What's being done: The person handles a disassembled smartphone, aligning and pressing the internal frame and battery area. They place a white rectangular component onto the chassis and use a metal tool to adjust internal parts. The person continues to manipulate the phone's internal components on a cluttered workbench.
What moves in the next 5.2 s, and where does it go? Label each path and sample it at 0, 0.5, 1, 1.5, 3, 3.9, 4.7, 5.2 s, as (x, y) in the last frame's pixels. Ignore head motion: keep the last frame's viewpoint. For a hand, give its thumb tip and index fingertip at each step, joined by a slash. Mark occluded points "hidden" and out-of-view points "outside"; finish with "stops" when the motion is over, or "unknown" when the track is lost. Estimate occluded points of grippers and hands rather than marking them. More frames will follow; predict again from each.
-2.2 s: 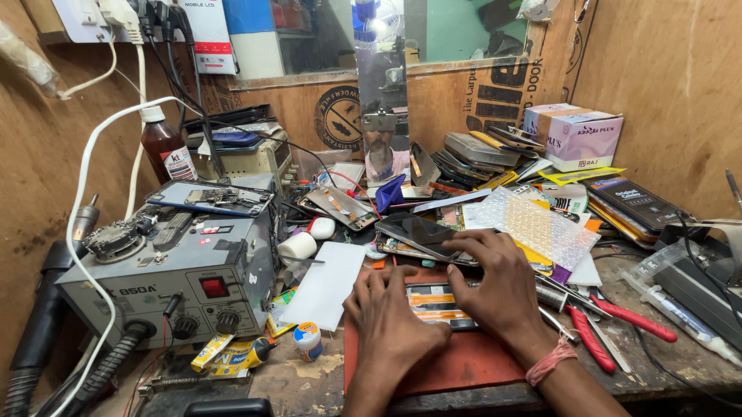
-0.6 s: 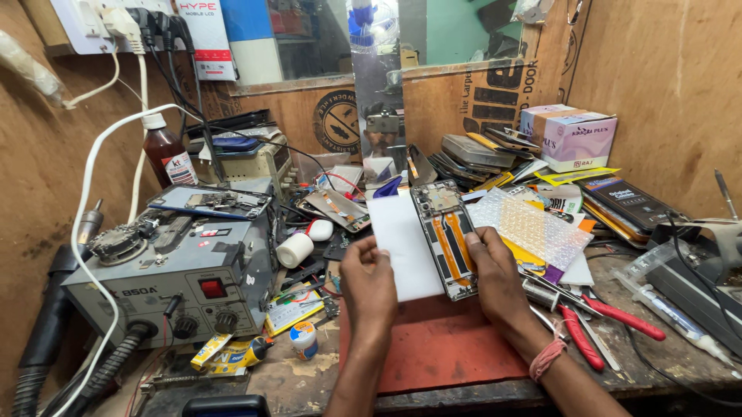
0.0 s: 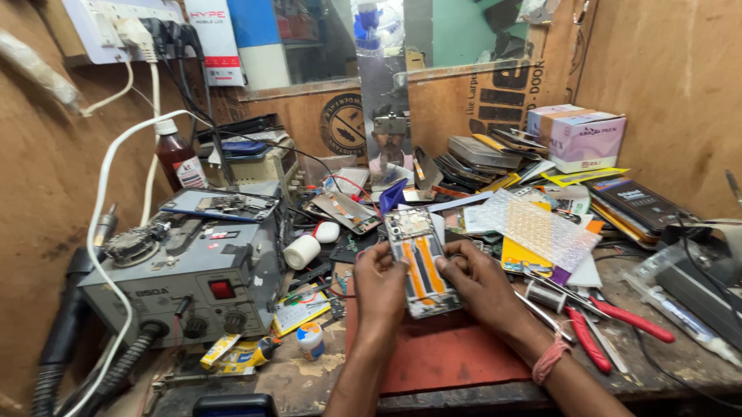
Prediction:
phone chassis with orange flex cables: (421, 262) (336, 247) (314, 284) (314, 284) (314, 284) (314, 284) hidden hidden
white rectangular sheet: (434, 237) (345, 245) hidden hidden hidden hidden hidden hidden
white smartphone with black screen: (404, 236) (404, 236) (420, 240) (434, 226) (421, 252) (335, 246) (327, 273) (327, 273)
bubble wrap pouch: (538, 229) (538, 229) (538, 229) (538, 229) (538, 229) (538, 229) (526, 231) (528, 214)
left hand: (405, 258)/(402, 243) (326, 235)/(307, 227) (344, 255)/(340, 233) (391, 255)/(375, 241) (415, 255)/(411, 250) (383, 279)/(346, 253) (393, 278)/(389, 253) (396, 273)/(386, 253)
right hand: (437, 261)/(437, 259) (446, 254)/(448, 244) (437, 271)/(448, 244) (476, 230)/(476, 217) (454, 242)/(439, 266) (498, 257)/(485, 245) (463, 235)/(459, 225) (469, 246)/(461, 215)

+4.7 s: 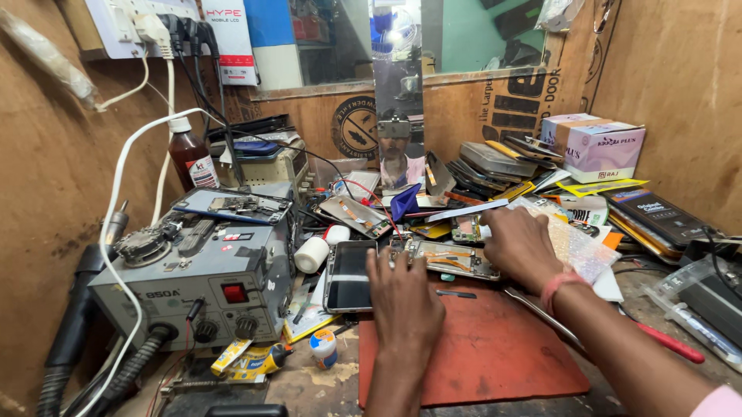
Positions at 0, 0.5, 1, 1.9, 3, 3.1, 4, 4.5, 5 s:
bubble wrap pouch: (565, 240) (564, 222) (568, 225) (570, 197) (603, 259) stops
phone chassis with green circuit board: (472, 229) (472, 229) (472, 229) (495, 224) (500, 252) (504, 306) (480, 332) (474, 332) (467, 326)
white phone battery: hidden hidden hidden (504, 224) (508, 257) (515, 310) (487, 331) (486, 329) (481, 325)
left hand: (424, 283)/(420, 257) (426, 278)/(416, 258) (422, 279)/(418, 261) (444, 278)/(438, 262) (420, 251)/(423, 236) (402, 246)/(405, 231) (450, 276)/(457, 266) (418, 303)/(444, 276) (414, 298)/(432, 269)
right hand: (494, 242)/(490, 232) (499, 253)/(490, 221) (496, 246)/(491, 218) (511, 245)/(500, 201) (500, 240)/(484, 223) (493, 285)/(480, 266) (555, 246)/(517, 248) (493, 307)/(484, 293) (471, 335)/(475, 295)

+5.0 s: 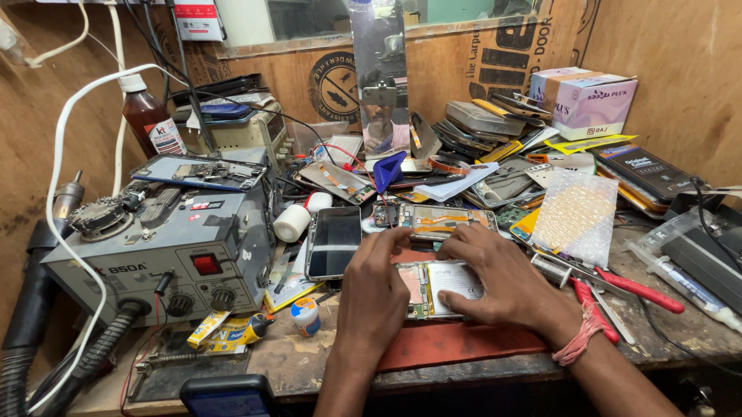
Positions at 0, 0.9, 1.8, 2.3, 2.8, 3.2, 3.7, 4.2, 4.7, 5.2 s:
phone chassis with green circuit board: (441, 290) (455, 255) (457, 270) stops
white phone battery: (454, 287) (466, 256) (467, 271) stops
left hand: (386, 264)/(404, 233) (425, 236)/(430, 228) (423, 252)/(423, 244) (421, 251)/(428, 246) (423, 259)/(429, 246) (422, 257)/(427, 242) (422, 257)/(430, 243) (423, 255)/(429, 244) (422, 256)/(427, 242) (430, 261)/(431, 243)
right hand: (444, 298)/(449, 258) (451, 256)/(463, 222) (462, 257)/(456, 235) stops

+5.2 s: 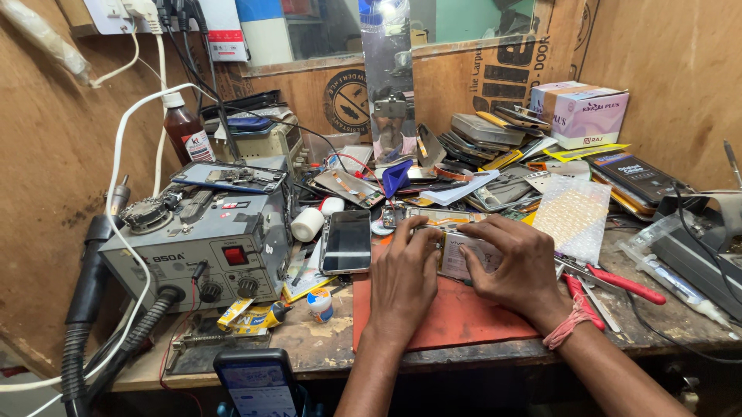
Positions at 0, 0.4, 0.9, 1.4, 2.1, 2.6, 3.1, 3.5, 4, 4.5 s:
white phone battery: (467, 257) (468, 258) (467, 257) (468, 258) (468, 257) (470, 259) (469, 258) (470, 258) (467, 260) (455, 247)
metal tweezers: hidden hidden hidden hidden (587, 273) (587, 273) (587, 273) (587, 273) (587, 273) (566, 263)
left hand: (434, 249)/(436, 234) (434, 254)/(423, 234) (433, 244)/(434, 236) (432, 244)/(435, 232) (433, 244)/(436, 235) (436, 245)/(439, 233) (431, 242)/(433, 234) (428, 251)/(423, 230) (442, 253)/(420, 227) (430, 249)/(408, 232)
right hand: (464, 251)/(463, 228) (463, 250)/(461, 231) (463, 250)/(461, 229) (464, 253)/(460, 230) (464, 253)/(459, 229) (465, 251)/(462, 229) (464, 251)/(461, 229) (464, 251)/(463, 230) (485, 233)/(474, 221) (570, 254)/(573, 249)

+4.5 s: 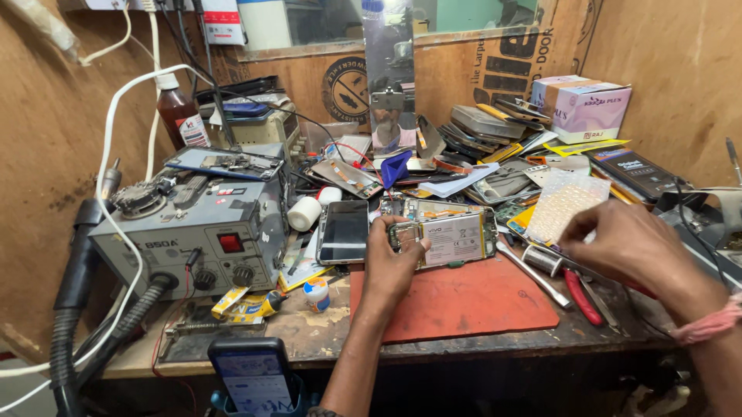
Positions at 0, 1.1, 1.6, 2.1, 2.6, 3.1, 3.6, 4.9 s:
metal tweezers: (563, 256) (448, 224) (444, 225) (445, 226) (445, 226) (442, 230) (441, 231) (437, 234)
right hand: (567, 248)/(570, 243) (454, 229)/(448, 214) (450, 242)/(440, 217) (454, 240)/(445, 221) (452, 241)/(443, 222) (452, 238)/(441, 220) (450, 246)/(444, 233) (448, 247)/(438, 232)

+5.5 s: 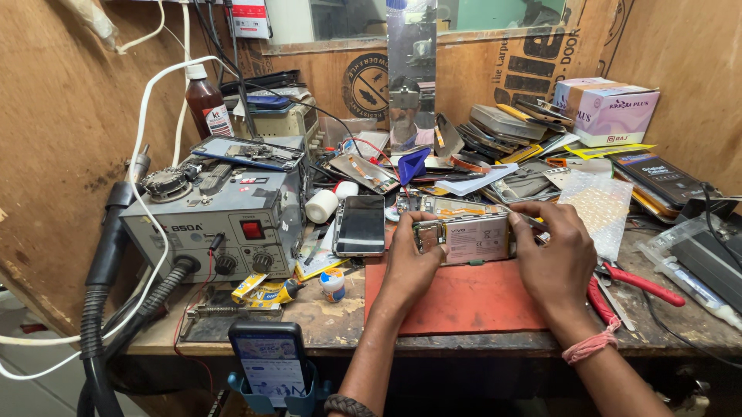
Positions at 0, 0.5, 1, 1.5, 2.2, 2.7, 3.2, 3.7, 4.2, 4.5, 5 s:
phone chassis with green circuit board: (466, 239) (444, 222) (455, 208) (464, 199) (468, 240) (468, 242) (464, 255) (459, 251) (455, 252) (459, 256) (465, 257)
white phone battery: (477, 240) (447, 223) (469, 231) (481, 231) (482, 252) (481, 254) (480, 263) (475, 257) (478, 259) (502, 267) (540, 233)
left hand: (446, 248)/(431, 220) (421, 217)/(400, 198) (450, 223)/(425, 210) (449, 235)/(427, 208) (427, 216)/(420, 236) (427, 226)/(414, 213) (441, 237)/(414, 215) (432, 233)/(422, 222) (434, 237)/(422, 224) (435, 237)/(420, 223) (431, 233)/(415, 220)
right hand: (512, 218)/(517, 208) (484, 238)/(495, 190) (482, 236)/(480, 218) (485, 231)/(483, 215) (491, 244)/(481, 232) (491, 245)/(480, 233) (489, 250)/(481, 234) (466, 267)/(461, 231) (467, 277)/(470, 234) (492, 239)/(504, 210) (554, 208)/(566, 201)

